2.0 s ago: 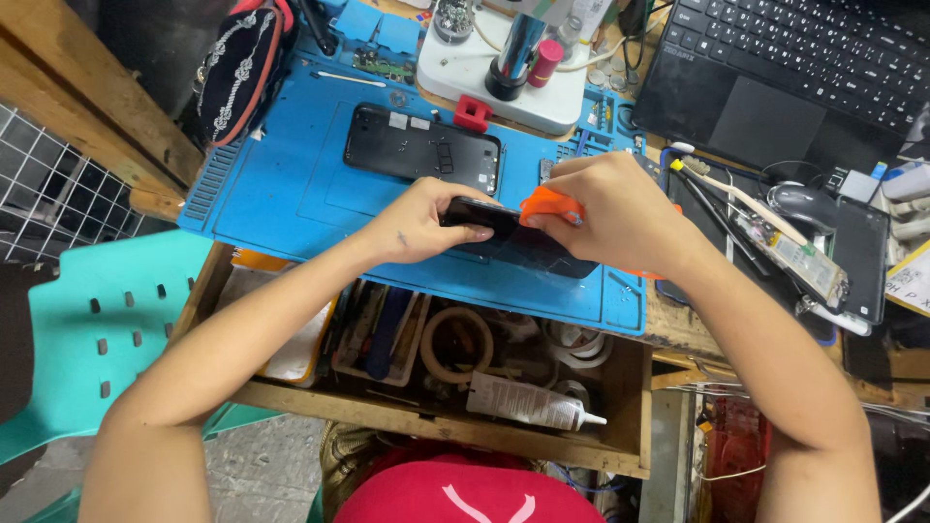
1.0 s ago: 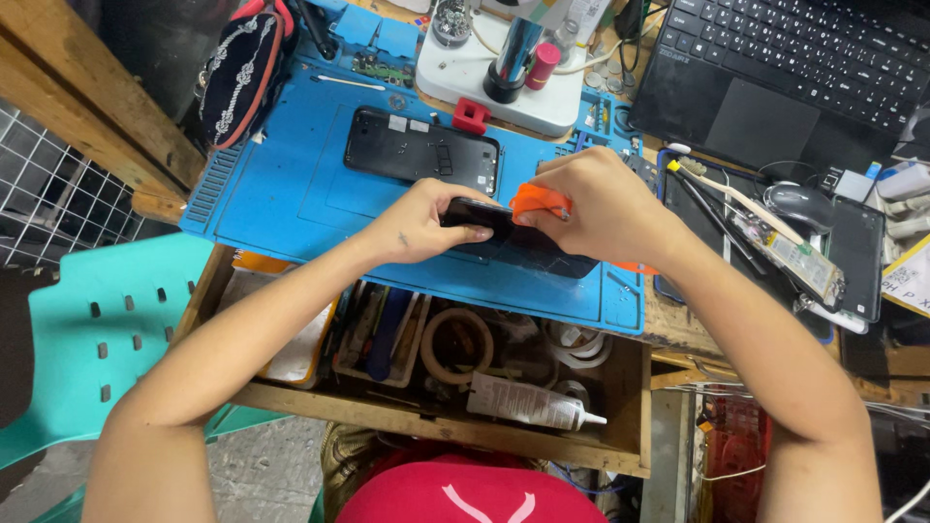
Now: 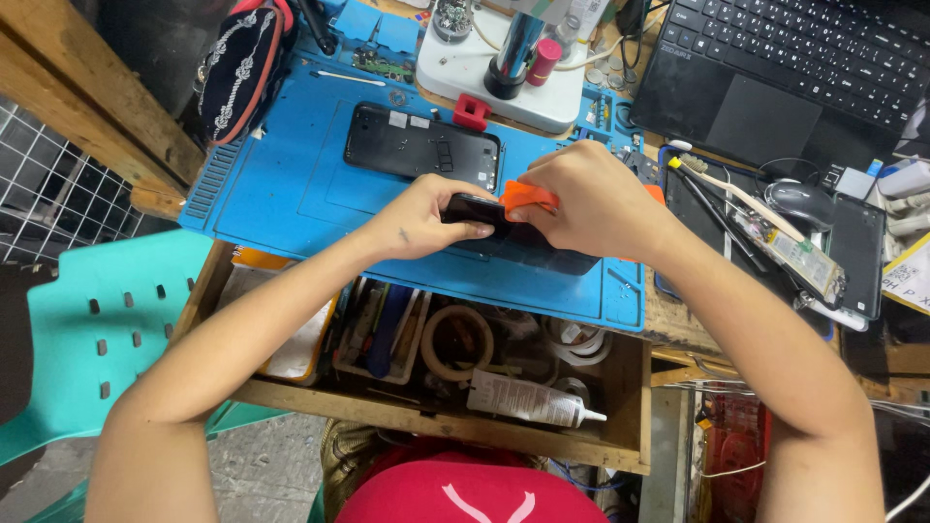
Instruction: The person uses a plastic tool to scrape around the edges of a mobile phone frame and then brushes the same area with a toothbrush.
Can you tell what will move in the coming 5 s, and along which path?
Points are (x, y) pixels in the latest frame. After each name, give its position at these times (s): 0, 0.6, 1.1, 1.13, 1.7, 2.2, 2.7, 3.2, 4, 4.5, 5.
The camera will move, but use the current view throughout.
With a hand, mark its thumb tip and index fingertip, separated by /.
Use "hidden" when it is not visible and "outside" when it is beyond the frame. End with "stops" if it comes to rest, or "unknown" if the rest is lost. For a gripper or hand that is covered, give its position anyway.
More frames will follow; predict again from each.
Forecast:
orange plastic pry card: (530, 196) (520, 197) (511, 192) (510, 192) (508, 195) (508, 198) (507, 201) (588, 217) (565, 260) (559, 178) (529, 192)
right hand: (520, 220)/(541, 205) (514, 220)/(531, 203) (506, 215)/(513, 197) (506, 215)/(513, 197) (526, 197)/(512, 183) (521, 201)/(515, 193) (521, 205)/(516, 196) (543, 291)/(554, 199) (587, 402)/(619, 337) (566, 198)/(569, 119) (559, 214)/(561, 195)

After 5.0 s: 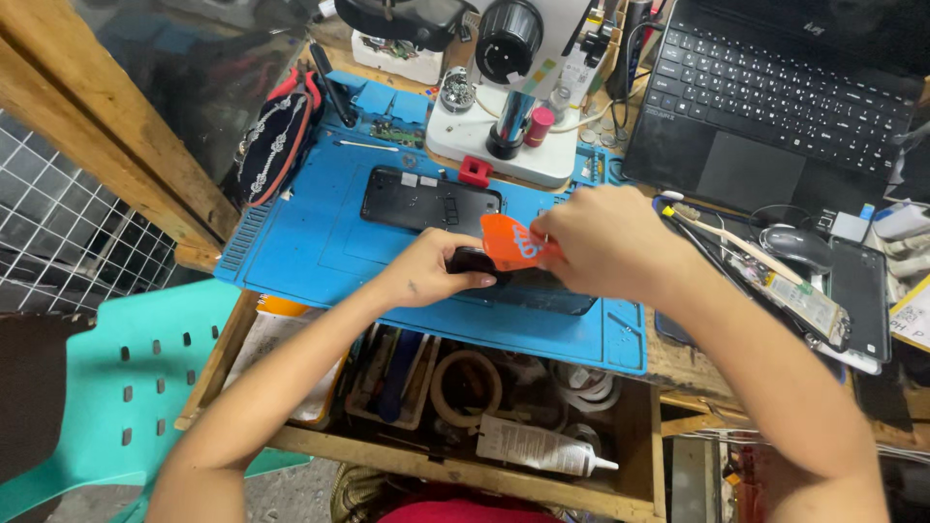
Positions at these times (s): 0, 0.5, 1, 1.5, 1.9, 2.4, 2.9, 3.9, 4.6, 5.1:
orange plastic pry card: (522, 243) (526, 248) (538, 248) (539, 246) (535, 246) (535, 251) (533, 247) (556, 251) (548, 254) (545, 256)
right hand: (550, 262)/(551, 244) (539, 258)/(535, 245) (549, 264)/(547, 244) (548, 260)/(546, 245) (546, 259)/(540, 247) (542, 264)/(533, 245) (545, 259)/(537, 243) (566, 262)/(554, 243) (569, 257)/(551, 247) (568, 262)/(542, 249)

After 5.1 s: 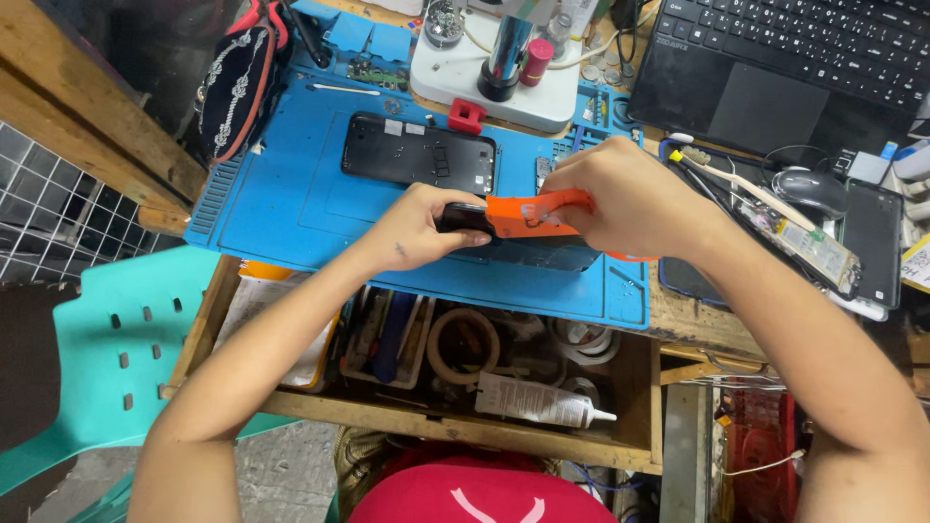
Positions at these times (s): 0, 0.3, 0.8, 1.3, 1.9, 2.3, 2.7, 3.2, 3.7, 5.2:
orange plastic pry card: (543, 212) (543, 210) (546, 218) (540, 219) (536, 219) (535, 220) (533, 218) (535, 219) (532, 218) (520, 219)
right hand: (569, 218)/(541, 204) (570, 215)/(546, 207) (575, 224)/(554, 217) (555, 228)/(541, 216) (552, 230)/(533, 218) (548, 229)/(533, 220) (548, 229)/(530, 221) (552, 231)/(534, 219) (552, 217)/(540, 212) (541, 219)/(511, 211)

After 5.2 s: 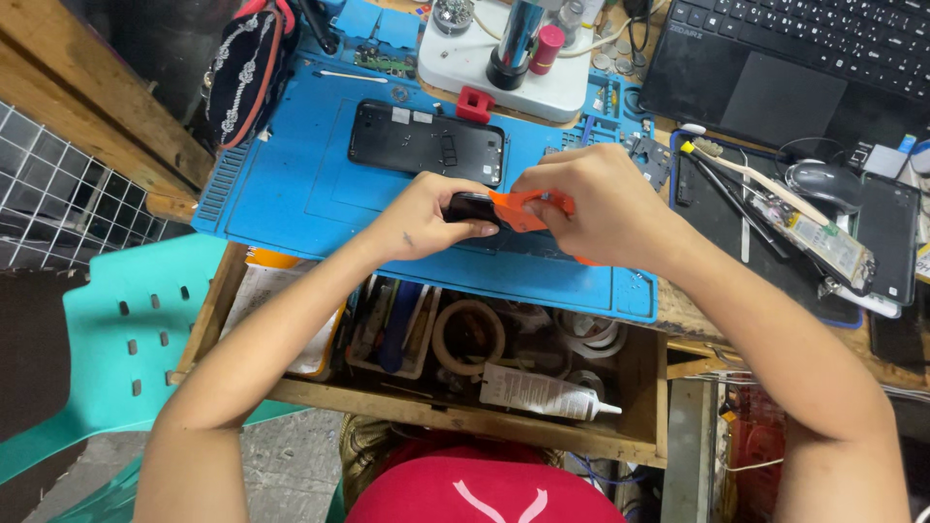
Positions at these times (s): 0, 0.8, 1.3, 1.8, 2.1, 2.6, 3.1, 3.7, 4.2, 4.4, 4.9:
black phone frame with screen: (514, 238) (487, 217) (485, 212) (488, 213) (487, 212) (492, 206) (490, 202) (490, 202) (494, 203) stops
orange plastic pry card: (526, 208) (518, 205) (508, 209) (505, 210) (507, 205) (513, 199) (515, 197) (517, 197) (517, 209) stops
left hand: (492, 235)/(500, 216) (489, 233)/(497, 209) (492, 233)/(505, 206) (493, 232)/(508, 205) (492, 231)/(507, 206) (505, 218)/(511, 191) (505, 215)/(510, 188) (504, 213)/(510, 189) (502, 210)/(511, 180) stops
right hand: (547, 208)/(517, 200) (508, 228)/(522, 202) (508, 214)/(519, 207) (516, 218)/(522, 212) (516, 219)/(519, 211) (525, 207)/(525, 198) (525, 207)/(523, 199) (527, 207)/(525, 200) (525, 211)/(527, 203) (528, 216)/(525, 208) (533, 221)/(527, 209)

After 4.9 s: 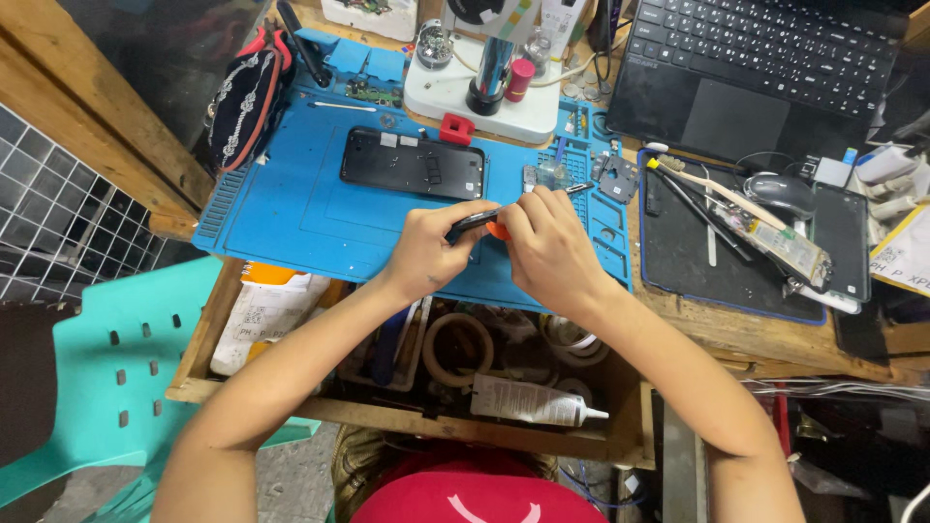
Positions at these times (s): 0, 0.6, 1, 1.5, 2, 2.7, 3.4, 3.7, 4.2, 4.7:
black phone frame with screen: (481, 219) (482, 220) (481, 219) (505, 216) (502, 218) stops
orange plastic pry card: (497, 230) (497, 230) (496, 229) (526, 200) (511, 198) (510, 198) (514, 197) (521, 196) stops
right hand: (513, 235)/(506, 225) (514, 239)/(507, 226) (512, 235)/(507, 227) (544, 193)/(530, 186) (522, 193)/(515, 187) (511, 207)/(491, 190) (509, 201)/(494, 191) (518, 204)/(503, 188) (515, 199)/(510, 185) (514, 198)/(511, 184)

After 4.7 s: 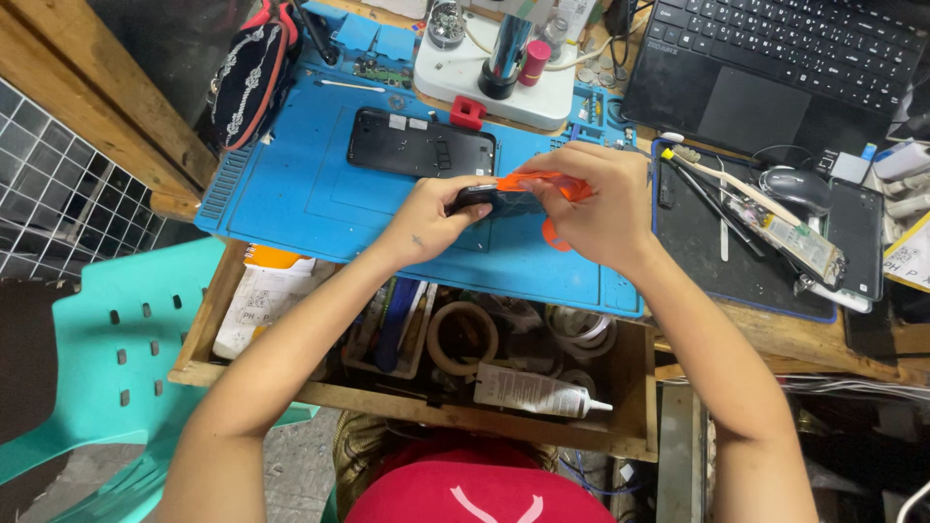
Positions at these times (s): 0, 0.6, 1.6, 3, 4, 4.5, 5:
orange plastic pry card: (542, 182) (544, 183) (542, 181) (526, 189) (525, 184) stops
right hand: (530, 181)/(528, 166) (535, 183)/(528, 170) (533, 184)/(524, 170) (515, 192)/(503, 181) (525, 194)/(515, 176) (520, 191)/(509, 177) (520, 192)/(506, 176)

